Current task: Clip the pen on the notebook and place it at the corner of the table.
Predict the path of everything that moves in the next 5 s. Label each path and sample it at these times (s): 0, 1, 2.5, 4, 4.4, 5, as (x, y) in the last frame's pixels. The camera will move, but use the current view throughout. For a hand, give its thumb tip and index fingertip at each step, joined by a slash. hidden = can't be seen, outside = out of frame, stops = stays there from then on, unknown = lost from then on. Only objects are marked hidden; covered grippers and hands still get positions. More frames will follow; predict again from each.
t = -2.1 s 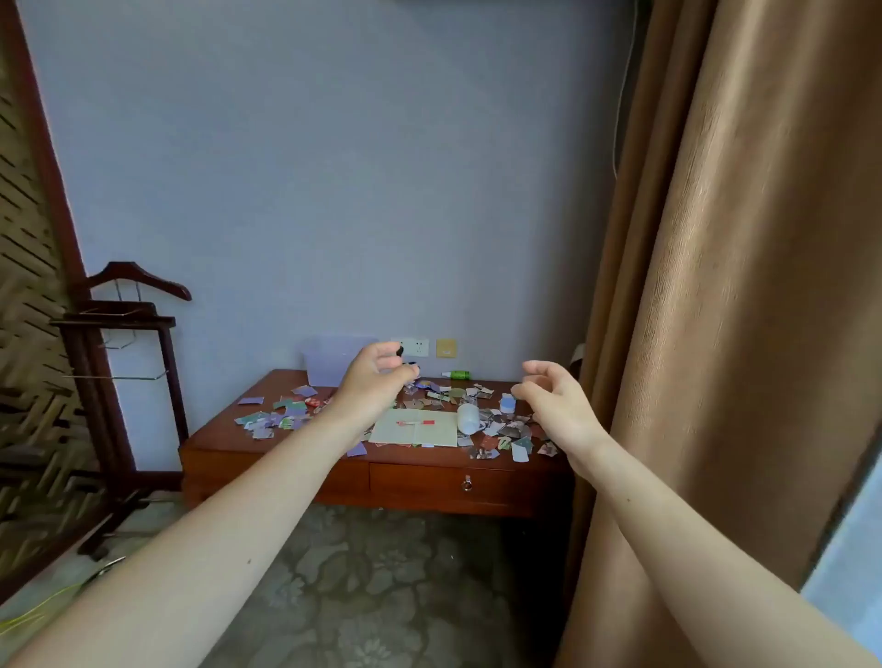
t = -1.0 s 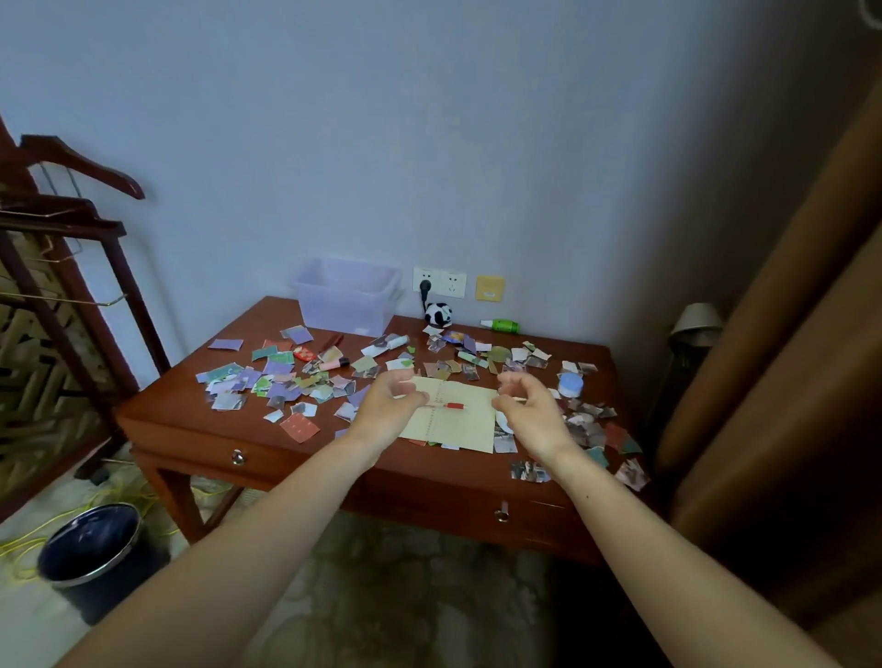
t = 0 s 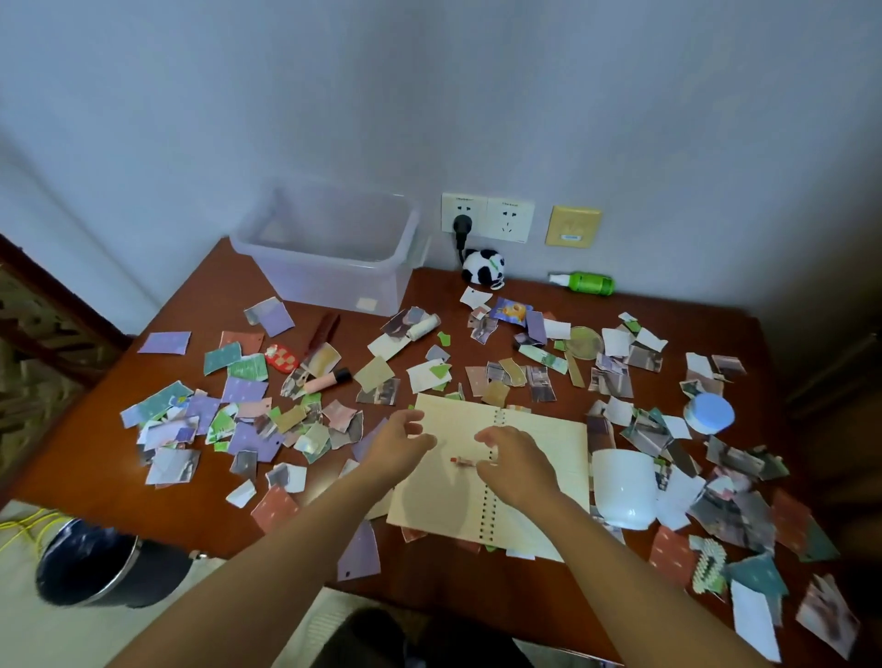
spiral notebook: (485, 485) (497, 490) (494, 479) (513, 436) (412, 401) (232, 376)
red pen: (466, 463) (481, 453) (474, 413) (523, 355) (413, 319) (218, 299)
left hand: (433, 435)/(421, 412) (431, 409)/(432, 388) (461, 363)/(460, 374) (468, 354)/(472, 373) (364, 329)/(377, 359) (188, 313)/(191, 330)
right hand: (479, 458)/(475, 430) (473, 418)/(478, 412) (476, 386)/(483, 377) (548, 398)/(543, 393) (447, 364)/(454, 352) (257, 362)/(253, 365)

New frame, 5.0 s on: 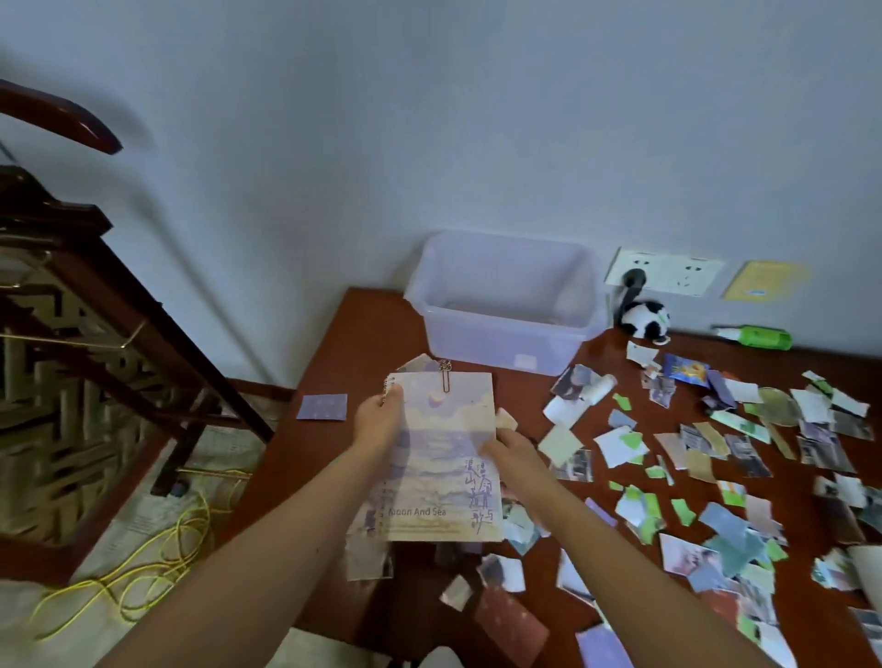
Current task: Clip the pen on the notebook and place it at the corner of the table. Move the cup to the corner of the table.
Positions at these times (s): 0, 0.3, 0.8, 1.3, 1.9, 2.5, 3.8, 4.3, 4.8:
spiral notebook: (441, 456) (375, 423) (352, 345) (369, 324) (373, 324) (369, 328) (369, 328) (369, 328) hidden
red pen: (445, 376) (359, 350) (349, 282) (369, 267) (372, 269) (368, 271) hidden hidden hidden
white cup: (868, 574) (868, 574) (868, 574) (868, 574) (868, 574) (868, 574) (868, 574) (868, 574) outside
left hand: (394, 386)/(402, 407) (338, 380)/(323, 387) (327, 327)/(331, 315) (338, 311)/(353, 296) (337, 315)/(355, 296) (340, 318)/(344, 307) (817, 571)/(806, 526) outside outside/(838, 533)
right hand: (480, 444)/(470, 446) (405, 414)/(389, 410) (382, 342)/(378, 336) (389, 328)/(394, 319) (390, 336)/(400, 326) (379, 336)/(387, 324) outside outside outside

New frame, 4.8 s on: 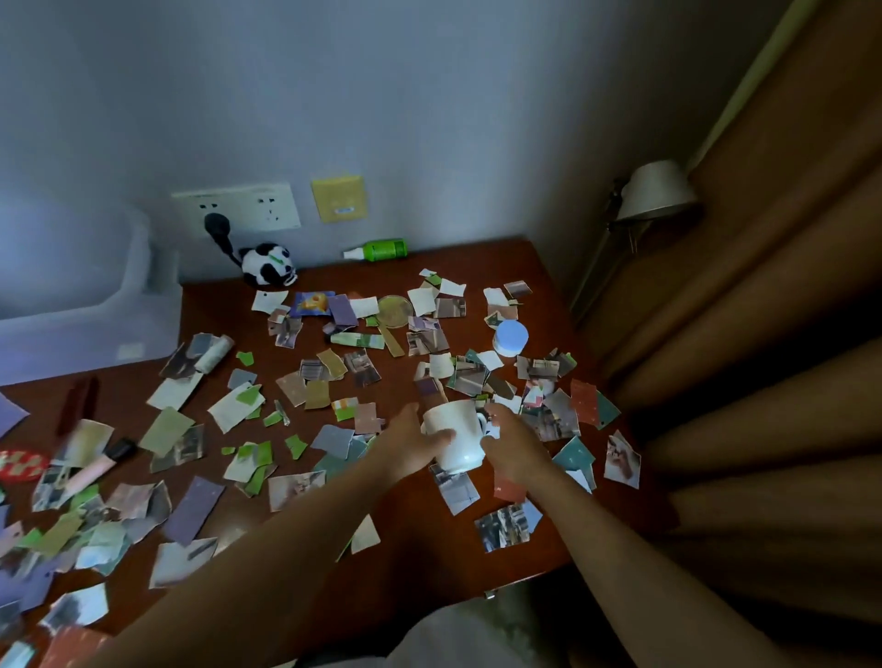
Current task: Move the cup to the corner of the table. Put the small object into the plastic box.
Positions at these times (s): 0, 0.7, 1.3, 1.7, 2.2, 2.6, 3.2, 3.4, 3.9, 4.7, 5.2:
white cup: (455, 435) (465, 389) (512, 284) (512, 242) stops
small jar with blue lid: (510, 339) (510, 339) (510, 339) (510, 339) (510, 339) (510, 339) (510, 339) (510, 339) (509, 339) (513, 347) (513, 409)
left hand: (455, 430)/(420, 409) (475, 359)/(444, 379) (536, 274)/(503, 255) (527, 252)/(504, 215) (529, 249)/(509, 212) (527, 248)/(506, 213) (500, 290)/(482, 256) (501, 322)/(492, 308) (496, 349)/(496, 333) (534, 362)/(499, 330) (534, 424)/(499, 390)
right hand: (486, 439)/(485, 406) (483, 357)/(474, 353) (538, 256)/(530, 258) (543, 242)/(540, 221) (544, 248)/(546, 222) (542, 247)/(545, 221) (527, 289)/(521, 274) (516, 332)/(503, 302) (512, 354)/(504, 321) (512, 353)/(509, 336) (538, 409)/(526, 401)

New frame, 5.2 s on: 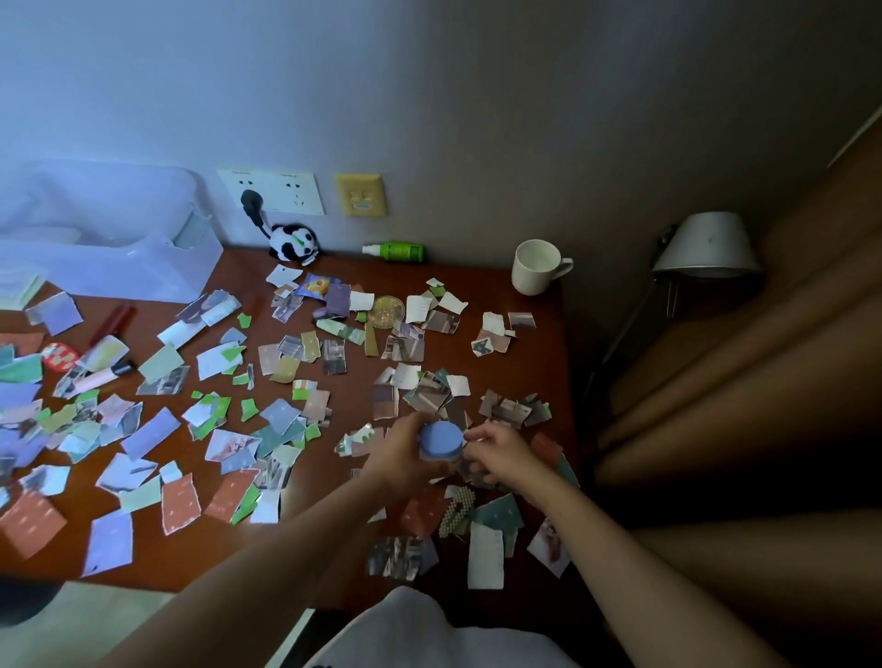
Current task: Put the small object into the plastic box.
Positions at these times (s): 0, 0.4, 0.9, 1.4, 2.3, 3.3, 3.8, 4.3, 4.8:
small jar with blue lid: (441, 442) (419, 487) (405, 495) (364, 460) (96, 274) (180, 255) (167, 243) stops
pearl hair clip: (456, 510) (456, 510) (454, 518) (431, 447) (180, 295) hidden hidden hidden hidden
left hand: (454, 465)/(436, 418) (442, 508)/(412, 464) (424, 512)/(395, 471) (383, 476)/(353, 435) (87, 294)/(83, 253) (162, 262)/(174, 245) (152, 242)/(155, 231) (109, 225)/(107, 206) (195, 265)/(199, 239)
right hand: (465, 450)/(462, 439) (468, 512)/(443, 494) (467, 508)/(451, 501) (429, 450)/(419, 443) (131, 280)/(137, 273) (164, 237)/(181, 245) (144, 226)/(170, 226) (142, 223)/(143, 211) (239, 265)/(239, 254)

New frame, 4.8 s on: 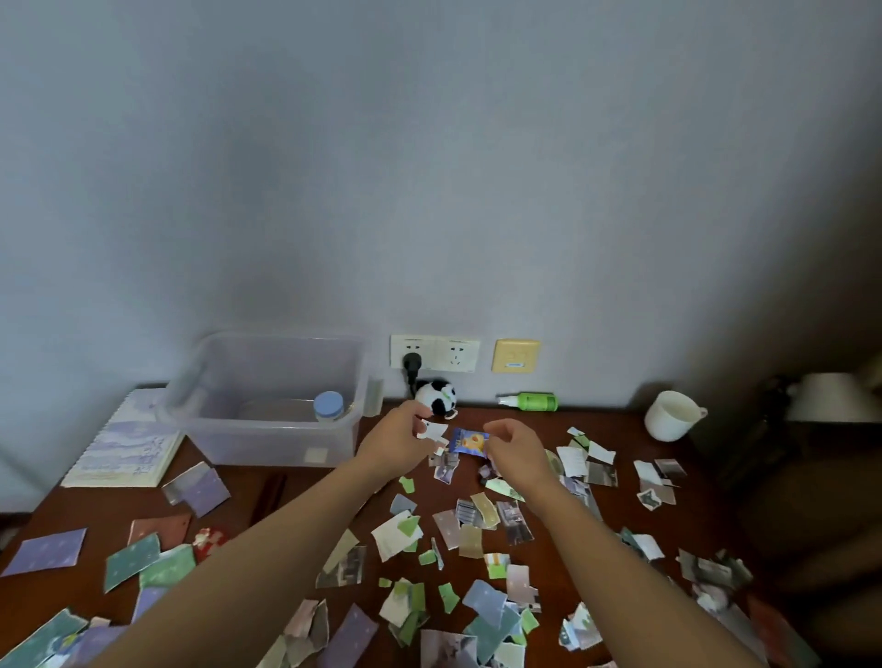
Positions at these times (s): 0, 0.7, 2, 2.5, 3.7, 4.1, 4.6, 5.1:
panda plush toy: (436, 398) (436, 398) (424, 398) (437, 393) (299, 411) (306, 439) stops
green spray bottle: (531, 401) (531, 401) (522, 424) (504, 401) (317, 393) (320, 427) (339, 439) (339, 439)
left hand: (434, 441)/(427, 412) (458, 418)/(462, 390) (439, 427)/(453, 398) (427, 399)/(439, 375) (285, 397)/(296, 387) (291, 431)/(295, 423) (283, 393)/(295, 378) (270, 520)/(283, 494)
right hand: (491, 442)/(482, 430) (534, 421)/(530, 401) (536, 424)/(529, 409) (505, 409)/(514, 394) (311, 401)/(316, 395) (326, 428)/(327, 421) (323, 395)/(308, 388) (321, 520)/(309, 508)

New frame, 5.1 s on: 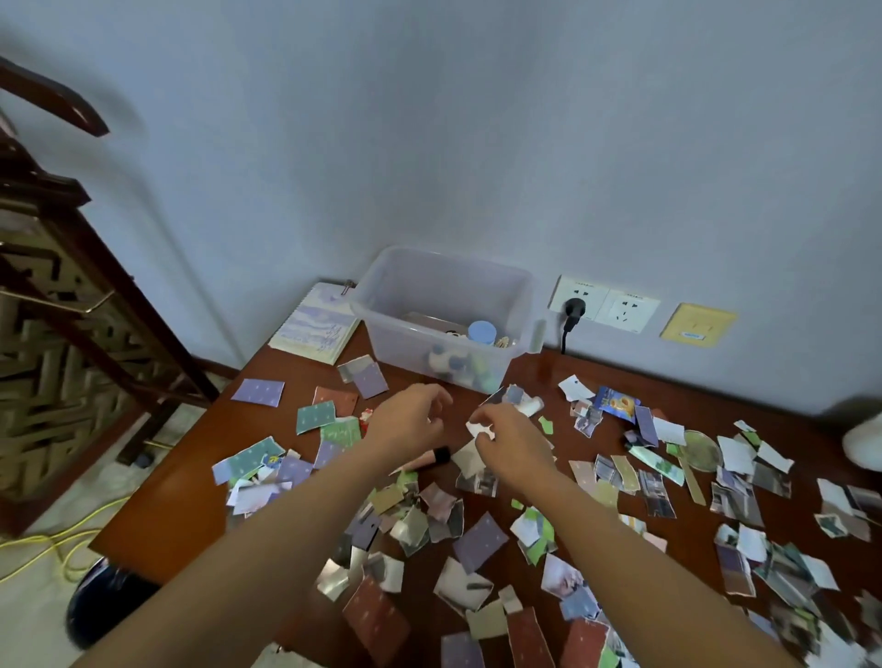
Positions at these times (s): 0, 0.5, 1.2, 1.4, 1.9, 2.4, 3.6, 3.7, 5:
pink tube with black cap: (427, 459) (427, 459) (428, 459) (400, 441) (328, 434) (328, 422) (427, 282) (431, 291) (414, 297)
red checkered hair clip: (376, 425) (376, 425) (376, 425) (376, 425) (374, 424) (372, 422) (456, 294) (456, 302) (452, 309)
left hand: (438, 417)/(448, 399) (419, 472)/(436, 448) (422, 460)/(422, 446) (396, 445)/(391, 441) (329, 436)/(324, 435) (328, 422)/(323, 426) (429, 284)/(427, 286) (432, 294)/(429, 299) (430, 321)/(436, 315)
right hand: (482, 431)/(469, 418) (474, 490)/(463, 473) (470, 490)/(460, 468) (443, 475)/(430, 459) (375, 432)/(380, 414) (372, 418)/(377, 409) (456, 284)/(456, 301) (456, 292)/(454, 308) (469, 320)/(455, 316)

